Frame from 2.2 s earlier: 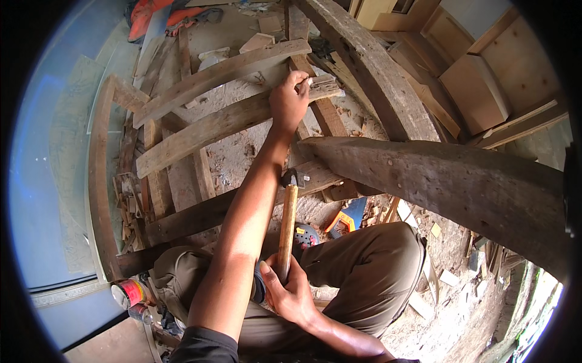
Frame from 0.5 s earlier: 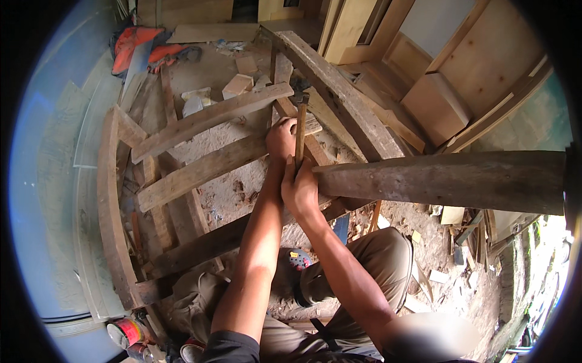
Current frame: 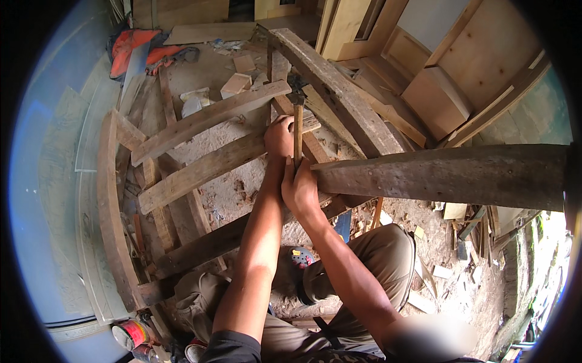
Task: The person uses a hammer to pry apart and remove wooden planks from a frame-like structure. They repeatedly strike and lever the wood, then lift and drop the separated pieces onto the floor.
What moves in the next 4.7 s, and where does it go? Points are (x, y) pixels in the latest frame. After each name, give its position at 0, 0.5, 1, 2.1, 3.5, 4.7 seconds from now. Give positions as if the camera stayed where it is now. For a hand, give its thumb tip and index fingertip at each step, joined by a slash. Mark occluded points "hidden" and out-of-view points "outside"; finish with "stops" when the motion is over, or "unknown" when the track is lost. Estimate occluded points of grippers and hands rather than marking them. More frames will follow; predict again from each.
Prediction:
claw hammer with wooden handle: (298, 132) (305, 130) (301, 128) (308, 114) (304, 133) (299, 109)
left hand: (291, 123)/(292, 118) (296, 125)/(296, 119) (270, 117)/(263, 131) (281, 119)/(272, 125) (309, 131)/(308, 122) (283, 124)/(281, 126)
right hand: (289, 159)/(297, 164) (296, 161)/(303, 162) (296, 163)/(303, 165) (302, 148)/(312, 150) (301, 162)/(310, 162) (292, 151)/(302, 155)

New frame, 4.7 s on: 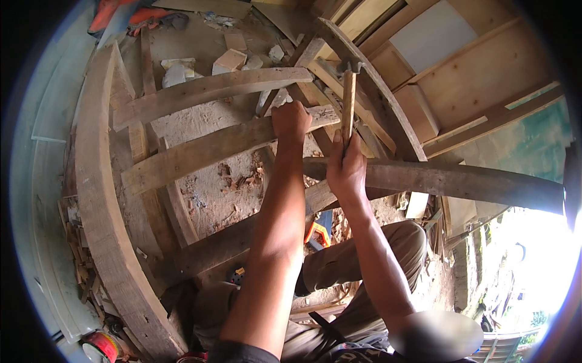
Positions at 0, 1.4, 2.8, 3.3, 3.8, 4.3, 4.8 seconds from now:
claw hammer with wooden handle: (348, 104) (335, 140) (367, 114) (344, 110) (334, 125) (340, 126) (341, 121)
right hand: (335, 143)/(338, 148) (335, 151)/(337, 157) (343, 140)/(340, 152) (330, 138)/(330, 151) (329, 138)/(327, 160) (336, 136)/(337, 153) (334, 139)/(337, 158)

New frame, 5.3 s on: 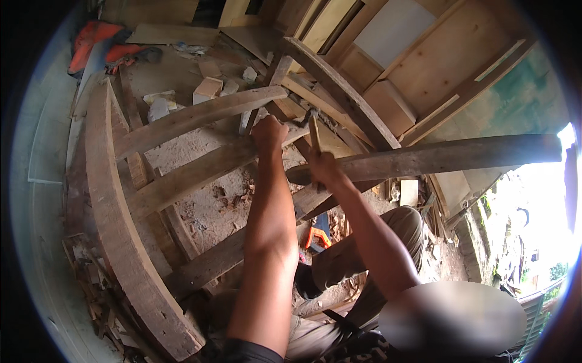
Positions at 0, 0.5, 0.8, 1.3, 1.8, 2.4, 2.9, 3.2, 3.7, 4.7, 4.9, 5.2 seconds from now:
claw hammer with wooden handle: (315, 136) (313, 113) (304, 129) (308, 136) (355, 183) (313, 219) (337, 206) (352, 201) (359, 212) (350, 228) (352, 224) (339, 240)
left hand: (279, 122)/(271, 123) (276, 123)/(269, 123) (275, 123)/(268, 124) (266, 113)/(263, 115) (256, 129)/(230, 134) (244, 141)/(222, 143) (247, 164)/(228, 138) (240, 165)/(224, 137) (253, 197)/(233, 216) (241, 195)/(225, 211) (233, 196)/(220, 209) (242, 199)/(229, 207)
right hand: (310, 144)/(310, 162) (304, 136)/(305, 153) (300, 142)/(302, 158) (300, 146)/(299, 165) (348, 219)/(345, 230) (347, 255)/(342, 271) (351, 237)/(356, 248) (352, 233)/(358, 242) (356, 239)/(353, 249) (346, 255)/(346, 261) (346, 256)/(345, 262) (338, 263)/(342, 267)

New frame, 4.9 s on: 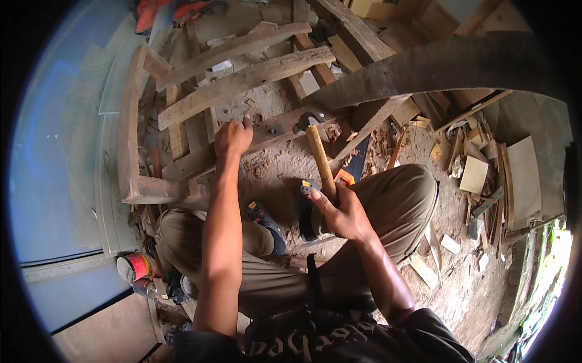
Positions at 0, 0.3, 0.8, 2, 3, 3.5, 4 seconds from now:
claw hammer with wooden handle: (320, 156) (311, 174) (331, 149) (311, 173) stops
slatted wooden frame: (244, 80) (244, 80) (244, 80) (230, 85) (227, 88) (232, 87) (233, 84)
left hand: (242, 117)/(234, 129) (245, 119)/(238, 126) (122, 135)/(122, 130) (112, 182)/(119, 168) (110, 182)/(118, 168) (110, 188)/(115, 179) (176, 184)/(148, 191)
right hand: (311, 193)/(319, 204) (310, 201)/(323, 212) (326, 157)/(332, 155) (422, 74)/(409, 64) (426, 73)/(411, 63) (412, 78)/(404, 74) (356, 113)/(382, 101)

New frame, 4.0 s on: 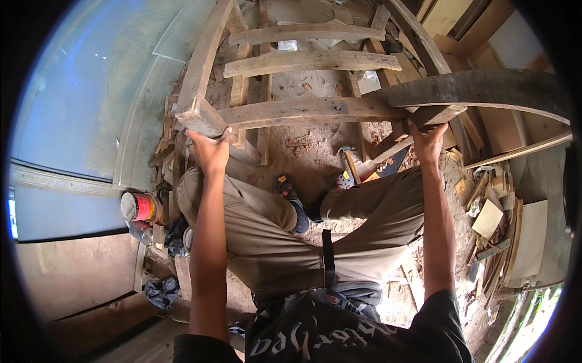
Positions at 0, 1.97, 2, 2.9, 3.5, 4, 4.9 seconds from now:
slatted wooden frame: (311, 61) (317, 64) (317, 59) (384, 73) (363, 61) (328, 58) (319, 58)
left hand: (228, 128)/(197, 125) (207, 74)/(192, 80) (206, 73)/(192, 78) (352, 86)/(341, 53) (307, 74)/(295, 55) (221, 76)/(190, 61) (223, 73)/(192, 60)
right hand: (412, 121)/(435, 119) (462, 96)/(449, 90) (461, 95)/(449, 88) unknown

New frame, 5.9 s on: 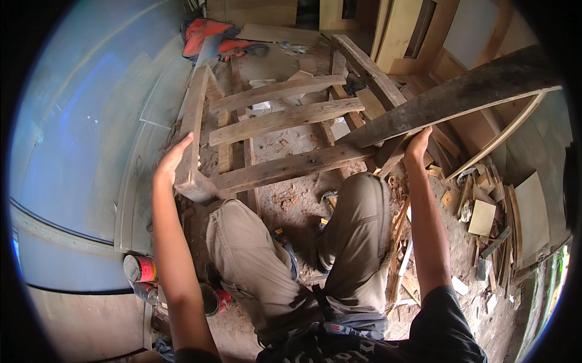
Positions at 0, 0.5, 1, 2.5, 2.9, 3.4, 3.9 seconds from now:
slatted wooden frame: (286, 118) (276, 123) (279, 121) (276, 88) stops
left hand: (187, 137)/(188, 149) (187, 152)/(174, 156) (203, 113)/(175, 113) (207, 92)/(193, 108) stops
right hand: (425, 122)/(413, 116) (429, 127)/(414, 122) (313, 73)/(328, 68) (340, 54)/(359, 58) (342, 55)/(358, 59) (341, 55)/(359, 59) (341, 54)/(354, 58)

